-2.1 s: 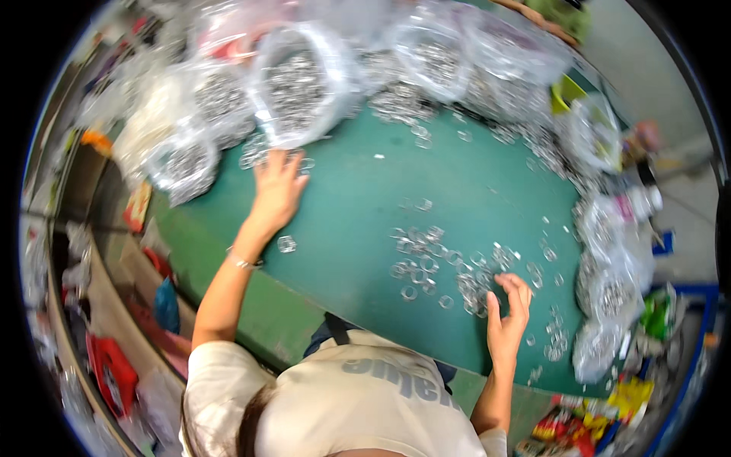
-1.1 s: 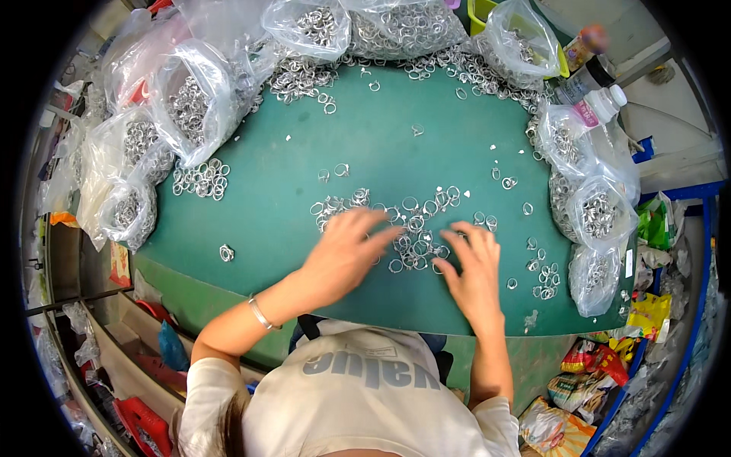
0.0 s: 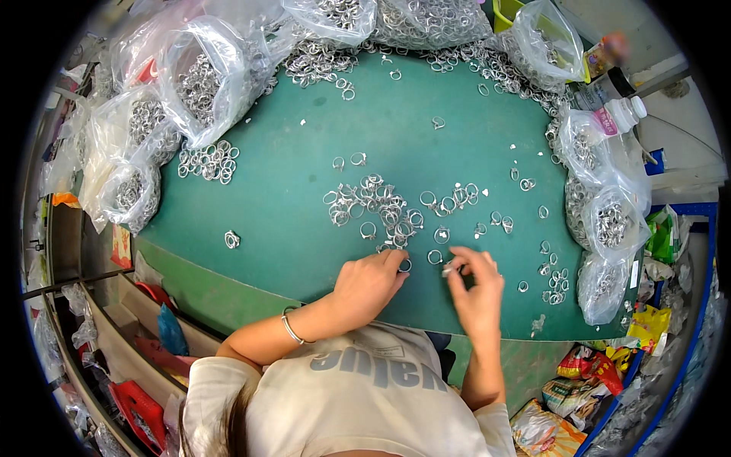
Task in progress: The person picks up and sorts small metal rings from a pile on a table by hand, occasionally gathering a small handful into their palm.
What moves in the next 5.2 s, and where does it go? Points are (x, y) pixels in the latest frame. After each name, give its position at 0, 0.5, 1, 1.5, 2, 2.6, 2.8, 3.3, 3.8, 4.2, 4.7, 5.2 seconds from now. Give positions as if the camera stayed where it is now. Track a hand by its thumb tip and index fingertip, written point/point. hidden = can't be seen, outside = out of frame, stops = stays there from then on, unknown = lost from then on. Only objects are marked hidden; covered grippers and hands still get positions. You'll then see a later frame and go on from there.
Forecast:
silver ring: (404, 265) (383, 299) (212, 236) (201, 220) stops
silver ring: (449, 271) (381, 279) (281, 246) (215, 222) stops
loose heap of silver rings: (388, 211) (388, 211) (388, 211) (388, 211) (400, 230) (433, 249) (435, 248) (432, 243) (448, 236) (442, 238) (444, 225) (444, 225)
left hand: (403, 276)/(404, 257) (393, 283)/(407, 275) (218, 237)/(216, 234) (210, 232)/(195, 215) (255, 234)/(237, 217) (264, 243)/(262, 219) (350, 259)/(344, 227) (347, 223)/(348, 210) (383, 253)/(395, 240) (366, 233)/(369, 226) (346, 222)/(351, 208) (398, 247)/(418, 245)
right hand: (450, 268)/(453, 254) (403, 279)/(404, 268) (385, 280)/(380, 261) (423, 268)/(436, 227) (418, 221)/(410, 216) (445, 233)/(442, 221) (468, 242)/(468, 228) (435, 254)/(444, 231) (473, 262)/(485, 243) (453, 273)/(464, 252) (512, 231)/(525, 207) (433, 269)/(442, 247)

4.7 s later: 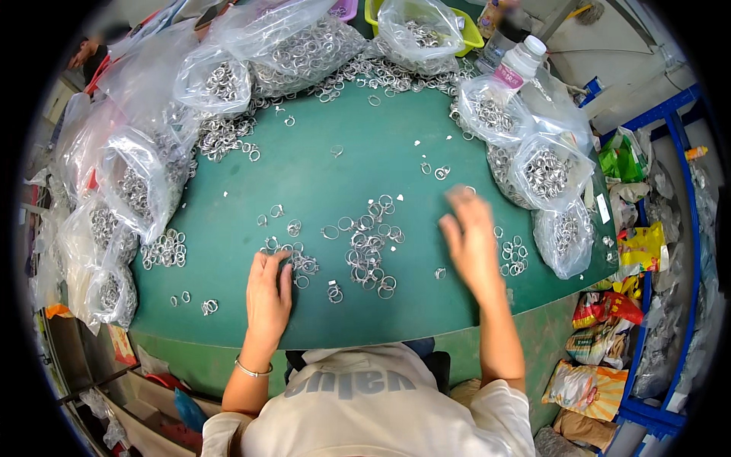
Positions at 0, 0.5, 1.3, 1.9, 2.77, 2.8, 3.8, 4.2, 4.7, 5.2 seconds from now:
left hand: (289, 267)/(288, 253) (333, 276)/(354, 268) (287, 297)/(294, 281) (192, 306)/(185, 296) (230, 302)/(218, 286) (222, 302)/(210, 287) (191, 327)/(169, 322) (199, 343)/(186, 341) (216, 333)/(193, 327) (217, 318)/(200, 308)
right hand: (447, 222)/(452, 195) (373, 285)/(373, 263) (336, 291)/(333, 281) (222, 249)/(215, 239) (443, 203)/(447, 194) (487, 186)/(492, 177) (318, 293)/(299, 263) (217, 299)/(196, 281) (231, 295)/(228, 291) (226, 296)/(210, 284)

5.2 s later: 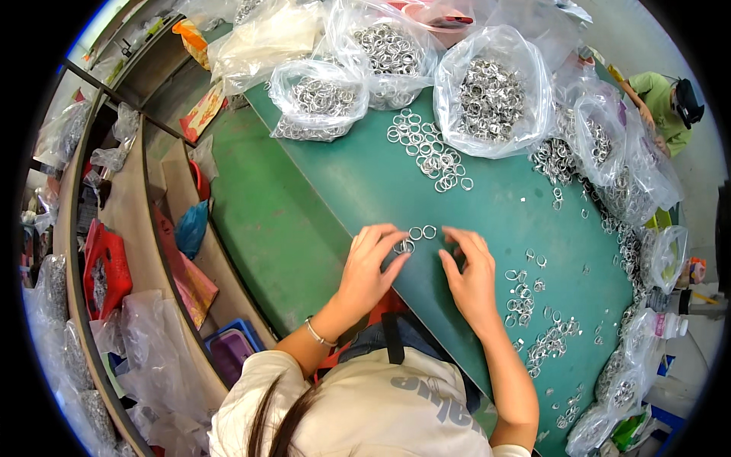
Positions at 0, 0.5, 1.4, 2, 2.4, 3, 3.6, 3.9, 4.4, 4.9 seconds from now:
small cluster of silver rings: (404, 244) (406, 248) (397, 220) hidden hidden hidden hidden hidden hidden hidden
silver ring: (429, 232) (420, 245) (454, 253) (452, 263) (454, 253) hidden hidden hidden hidden hidden
left hand: (406, 257)/(407, 236) (400, 262)/(409, 236) (401, 228)/(403, 212) (323, 112)/(315, 96) (436, 215)/(457, 219) (458, 165)/(470, 155) (601, 130)/(588, 108) (520, 162)/(536, 153) (328, 107)/(321, 87) (319, 152)/(338, 130)
right hand: (438, 256)/(440, 233) (420, 257)/(421, 237) (450, 262)/(456, 246) (463, 256)/(454, 249) (448, 264)/(453, 248) (479, 297)/(484, 283) (478, 326)/(482, 312) (487, 323)/(489, 309) (427, 235)/(423, 203) (366, 150)/(358, 135)

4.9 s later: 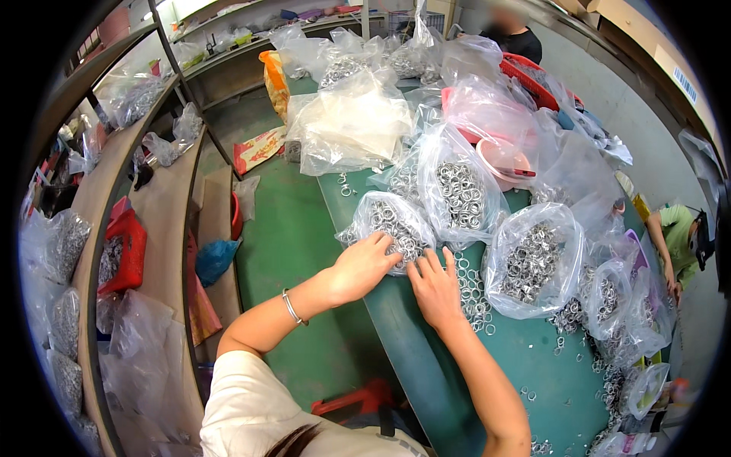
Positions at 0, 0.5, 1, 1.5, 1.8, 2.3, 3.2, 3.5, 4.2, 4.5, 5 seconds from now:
bunch of silver rings: (472, 292) (472, 292) (472, 292) (472, 292) (472, 292) (466, 296) (458, 335) (460, 339) (458, 355) (459, 349) (509, 351)
small clear bag of rings: (392, 231) (396, 244) (394, 245) (396, 246) (390, 241) stops
left hand: (375, 269)/(397, 254) (377, 244)/(385, 235) (368, 263)/(389, 256) (378, 249)/(393, 231) (360, 211)/(357, 200) (447, 291)/(458, 276) (454, 312)/(468, 294) (447, 336)/(459, 305) (445, 364)/(465, 342) (448, 351)/(461, 339) (466, 318)/(459, 320)
right hand: (415, 279)/(412, 265) (412, 287)/(414, 283) (417, 287)/(417, 285) (420, 290)/(418, 284) (418, 328)/(422, 305) (446, 322)/(490, 298) (445, 346)/(470, 312) (436, 365)/(480, 318) (451, 362)/(462, 346) (456, 356)/(465, 344) (500, 338)/(500, 336)

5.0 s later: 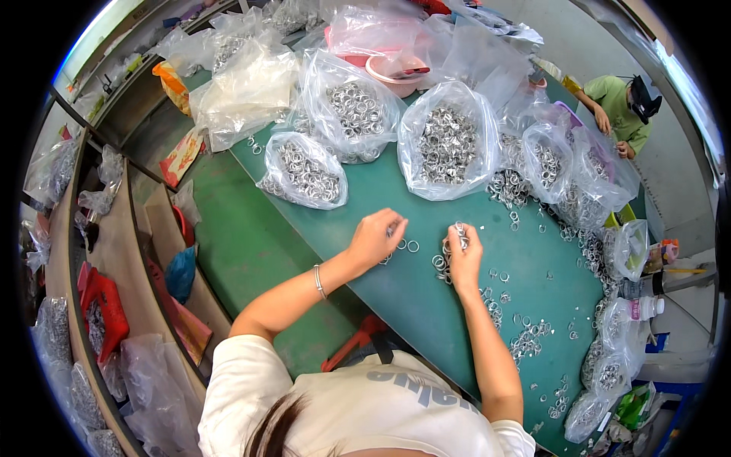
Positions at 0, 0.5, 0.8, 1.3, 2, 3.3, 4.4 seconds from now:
bunch of silver rings: (459, 238) (407, 162) (357, 107) hidden hidden hidden hidden
loose heap of silver rings: (528, 340) (528, 340) (528, 340) (528, 340) (528, 340) (528, 340) (534, 326)
left hand: (404, 220)/(400, 225) (346, 113)/(356, 115) (320, 73)/(334, 76) (391, 263)/(406, 237) (348, 289)/(333, 266) (457, 287)/(476, 268) (477, 282)/(487, 272)
right hand: (448, 229)/(449, 229) (403, 136)/(391, 147) (379, 92)/(376, 108) (431, 282)/(454, 247) (359, 293)/(357, 276) (465, 344)/(478, 326) (524, 354)/(532, 343)

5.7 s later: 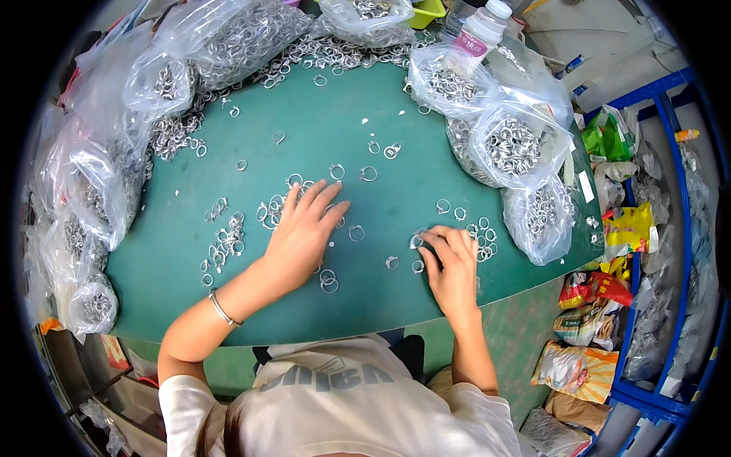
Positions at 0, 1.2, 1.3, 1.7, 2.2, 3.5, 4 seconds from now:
loose heap of silver rings: (286, 208) (298, 202) (297, 202) (307, 209) (264, 218) (222, 244) (226, 235)
few ornate silver rings: (417, 241) (392, 268) (389, 264) (533, 149) hidden hidden hidden
left hand: (321, 231)/(347, 203) (320, 240)/(332, 225) (321, 232)/(331, 213) (326, 232)/(337, 209) (262, 206)/(267, 189) (188, 224)/(188, 203) (225, 258)/(228, 231)
right hand: (431, 247)/(434, 236) (393, 273)/(393, 258) (387, 276)/(386, 263) (523, 155)/(528, 145) (358, 202)/(352, 183) (325, 222)/(308, 200) (287, 238)/(282, 225)

